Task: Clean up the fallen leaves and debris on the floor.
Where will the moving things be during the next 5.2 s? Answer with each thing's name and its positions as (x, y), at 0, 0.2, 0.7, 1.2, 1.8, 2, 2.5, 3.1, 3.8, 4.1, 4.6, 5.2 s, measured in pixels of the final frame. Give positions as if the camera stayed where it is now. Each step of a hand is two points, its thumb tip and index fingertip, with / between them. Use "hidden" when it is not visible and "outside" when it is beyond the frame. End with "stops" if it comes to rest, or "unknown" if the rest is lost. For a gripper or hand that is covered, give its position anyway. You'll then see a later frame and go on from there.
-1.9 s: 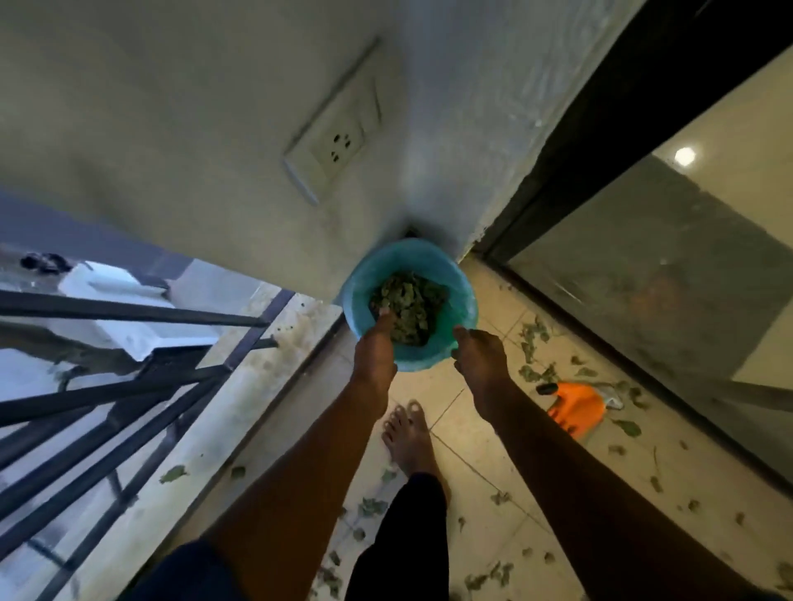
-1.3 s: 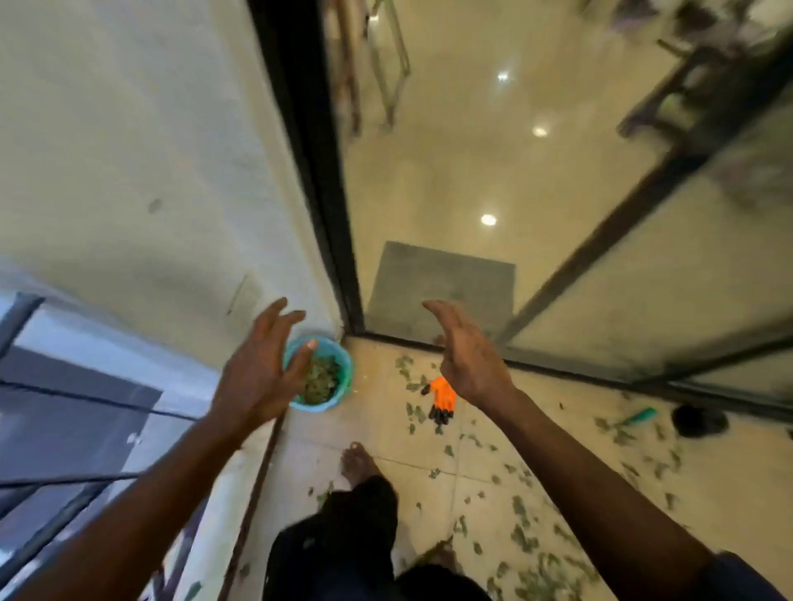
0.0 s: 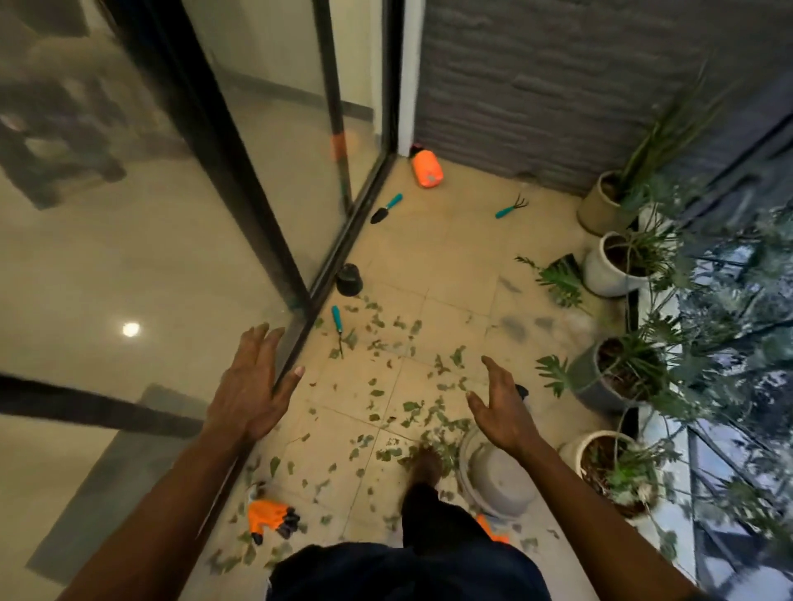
bunch of green leaves: hidden hidden hidden (460, 350) (460, 350) (460, 350) (460, 350) (460, 350) (460, 350) (460, 349) (436, 338) (427, 333)
left hand: (300, 365)/(279, 329) (356, 320)/(338, 289) (422, 283)/(410, 273) (443, 328)/(439, 322) (465, 333)/(463, 321) (464, 332)/(461, 320) (464, 330)/(461, 319) (463, 329)/(459, 319) (458, 323)/(450, 312) (458, 321)/(450, 310) (407, 320)/(396, 313) (432, 336)/(426, 324)
right hand: (471, 395)/(486, 360) (495, 369)/(508, 339) (493, 349)/(512, 333) (476, 342)/(495, 341) (473, 342)/(483, 330) (527, 343)/(547, 346) (463, 343)/(475, 333) (488, 358)/(508, 358) (461, 324)/(469, 310) (464, 346)/(474, 332) (442, 339)/(453, 328) (421, 338)/(428, 327)

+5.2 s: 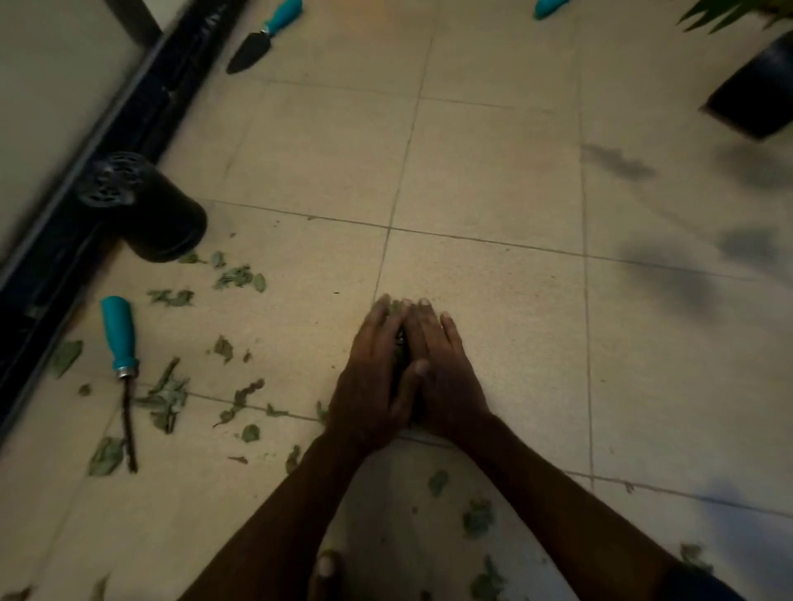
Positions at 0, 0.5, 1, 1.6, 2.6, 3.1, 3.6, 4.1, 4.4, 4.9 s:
bunch of green leaves: (400, 344) (364, 339) (351, 349) (370, 360) (363, 304) hidden hidden hidden hidden hidden
left hand: (420, 353)/(397, 308) (287, 289)/(250, 261) (275, 391)/(231, 372) (392, 424)/(358, 311) (381, 292)/(367, 302) unknown
right hand: (385, 358)/(406, 314) (364, 350)/(379, 296) (363, 378)/(370, 312) (364, 393)/(371, 303) (384, 263)/(372, 291) unknown

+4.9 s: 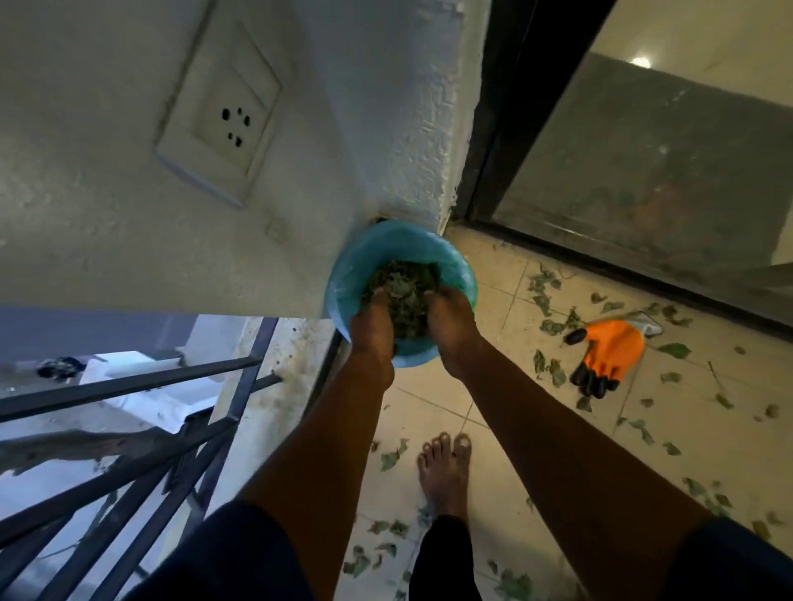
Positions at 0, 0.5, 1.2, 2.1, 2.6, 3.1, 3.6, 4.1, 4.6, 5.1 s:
bunch of green leaves: (404, 295) (469, 314) hidden hidden hidden hidden hidden hidden hidden hidden
left hand: (381, 286)/(375, 295) (550, 359)/(535, 349) outside outside outside outside outside outside outside outside
right hand: (427, 292)/(425, 283) (567, 384)/(559, 362) outside outside outside outside outside outside outside outside

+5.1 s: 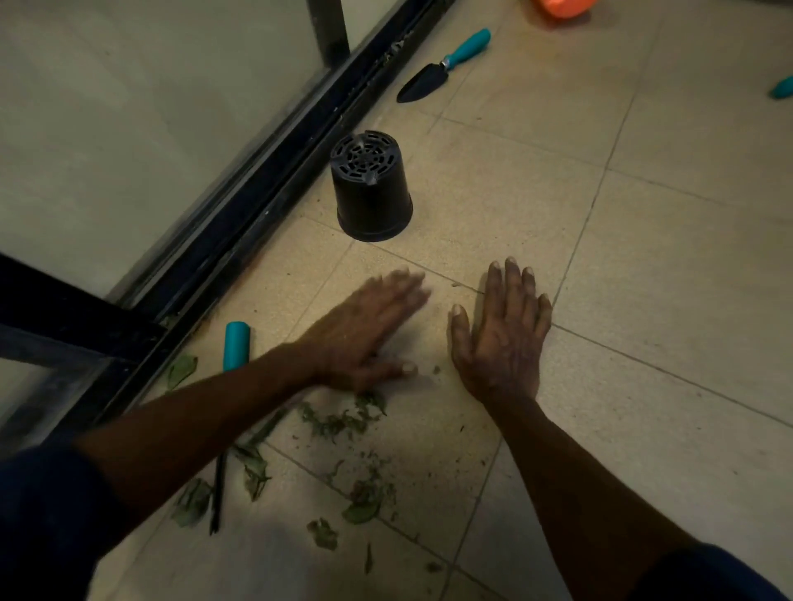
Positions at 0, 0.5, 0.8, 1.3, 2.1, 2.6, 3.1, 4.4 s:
teal-handled weeder: (234, 366) (234, 366) (234, 366) (234, 366) (234, 366) (210, 378) (323, 295) (343, 301)
bunch of leaves and debris: (341, 419) (365, 480) (363, 424) (354, 488) (285, 471) (285, 471) (285, 471) (289, 477)
left hand: (420, 366)/(426, 290) (414, 449)/(446, 363) (351, 433)/(342, 367) (338, 473)/(323, 402) (239, 419)/(209, 415) (225, 380)/(184, 371) (326, 307)/(306, 284) (222, 451)/(196, 394)
right hand: (460, 309)/(500, 267) (463, 301)/(498, 263) (438, 317)/(470, 274) (389, 474)/(426, 416) (330, 434)/(365, 368) (317, 448)/(354, 366) (319, 446)/(354, 367) (321, 449)/(347, 367)

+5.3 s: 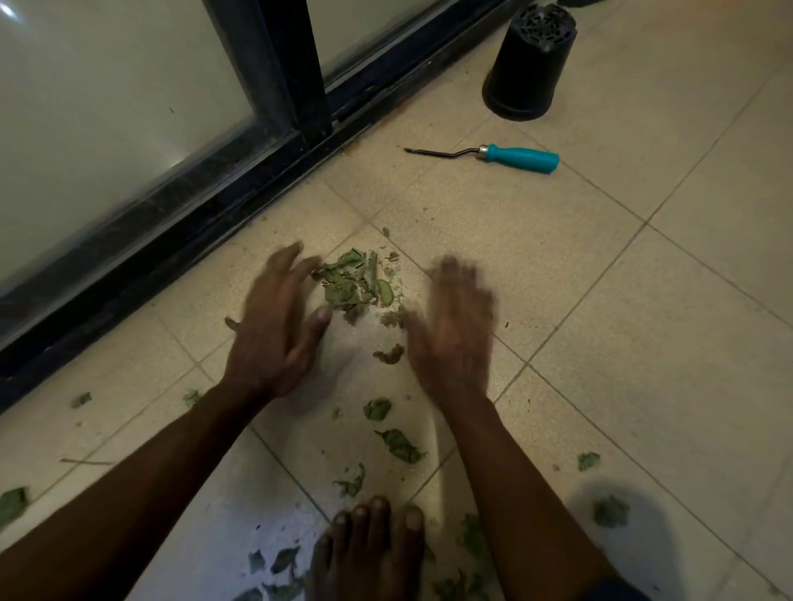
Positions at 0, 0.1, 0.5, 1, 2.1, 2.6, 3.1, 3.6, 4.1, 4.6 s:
bunch of leaves and debris: (354, 281) (354, 282) (366, 295) (385, 333) (365, 329) (372, 311) (172, 259) hidden hidden hidden
left hand: (327, 305)/(314, 258) (290, 328)/(265, 288) (366, 314)/(340, 254) (425, 298)/(430, 242) (381, 343)/(364, 303) (367, 298)/(356, 301) (97, 210)/(144, 259) unknown
right hand: (410, 304)/(450, 263) (467, 313)/(527, 296) (369, 339)/(383, 285) (443, 316)/(469, 282) (369, 338)/(376, 315) (359, 291)/(378, 303) (146, 205)/(131, 221) unknown

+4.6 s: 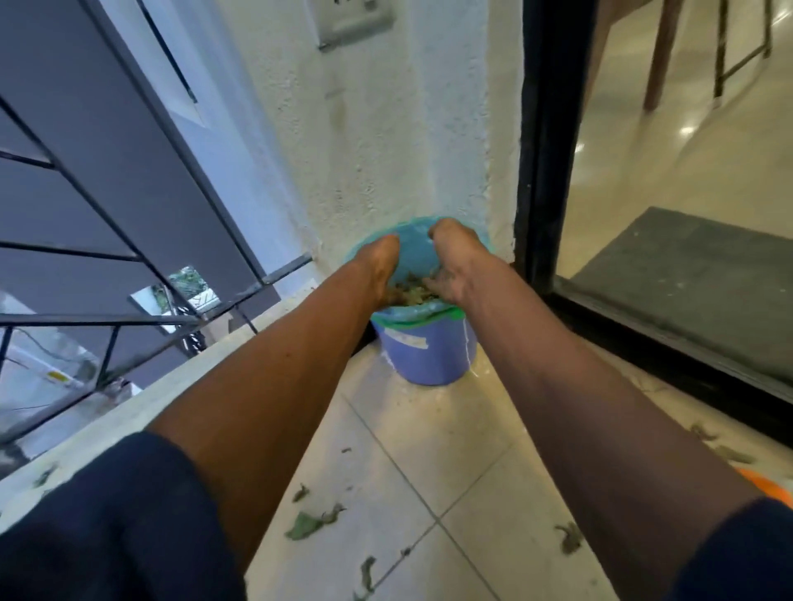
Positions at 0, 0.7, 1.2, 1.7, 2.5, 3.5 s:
orange glove with black fingertips: (768, 487) (768, 487) (768, 487) (685, 446) (491, 383) (491, 383)
left hand: (400, 245)/(413, 259) (546, 272)/(544, 261) (660, 472)/(643, 434) (715, 468)/(675, 392) (557, 513)/(497, 457) (685, 460)/(670, 403)
right hand: (427, 236)/(413, 239) (577, 205)/(572, 232) (765, 536)/(721, 454) (721, 419)/(696, 399) (694, 466)/(699, 437) (721, 516)/(734, 468)

